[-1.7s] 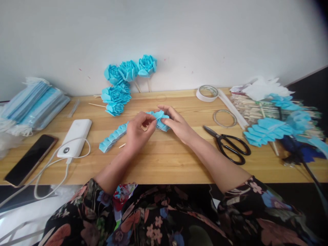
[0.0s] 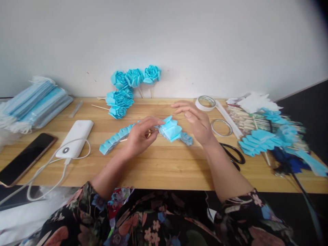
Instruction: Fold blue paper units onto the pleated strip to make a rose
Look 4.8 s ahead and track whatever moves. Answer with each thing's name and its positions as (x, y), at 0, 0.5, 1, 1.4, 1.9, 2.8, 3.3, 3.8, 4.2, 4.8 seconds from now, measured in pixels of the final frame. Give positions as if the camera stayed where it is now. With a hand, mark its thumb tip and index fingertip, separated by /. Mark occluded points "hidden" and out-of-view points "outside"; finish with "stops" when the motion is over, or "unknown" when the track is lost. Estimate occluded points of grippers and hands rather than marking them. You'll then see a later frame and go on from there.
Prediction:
blue paper rose on a wooden stick: (171, 130) (171, 136) (171, 139) (166, 136) (170, 139) stops
left hand: (155, 131)/(165, 125) (160, 135)/(166, 129) (160, 136)/(166, 130) (158, 130)/(161, 129) (160, 131)/(165, 131) (159, 132)/(164, 131) (159, 137)/(168, 132) (158, 133)/(165, 131) (160, 133)/(167, 133) (158, 135)/(164, 136)
right hand: (183, 114)/(172, 115) (179, 126)/(168, 122) (178, 126)/(168, 124) (174, 130)/(165, 126) (180, 140)/(166, 126) (180, 135)/(168, 125) (176, 136)/(168, 127) (174, 134)/(167, 126) (174, 135)/(169, 130) (177, 135)/(170, 129)

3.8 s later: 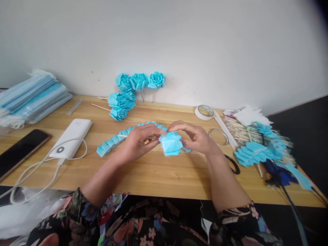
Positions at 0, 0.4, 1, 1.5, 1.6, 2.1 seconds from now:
blue paper rose on a wooden stick: (171, 143) (172, 145) (171, 145) (173, 147) (173, 147) (141, 112)
left hand: (160, 138)/(167, 137) (162, 138)/(169, 139) (160, 140)/(166, 142) (161, 141)/(167, 142) (160, 140)/(167, 142) (144, 120)/(138, 122)
right hand: (176, 140)/(169, 132) (175, 142)/(171, 137) (178, 142)/(172, 136) (177, 143)/(169, 141) (177, 143)/(170, 142) (176, 128)/(167, 117)

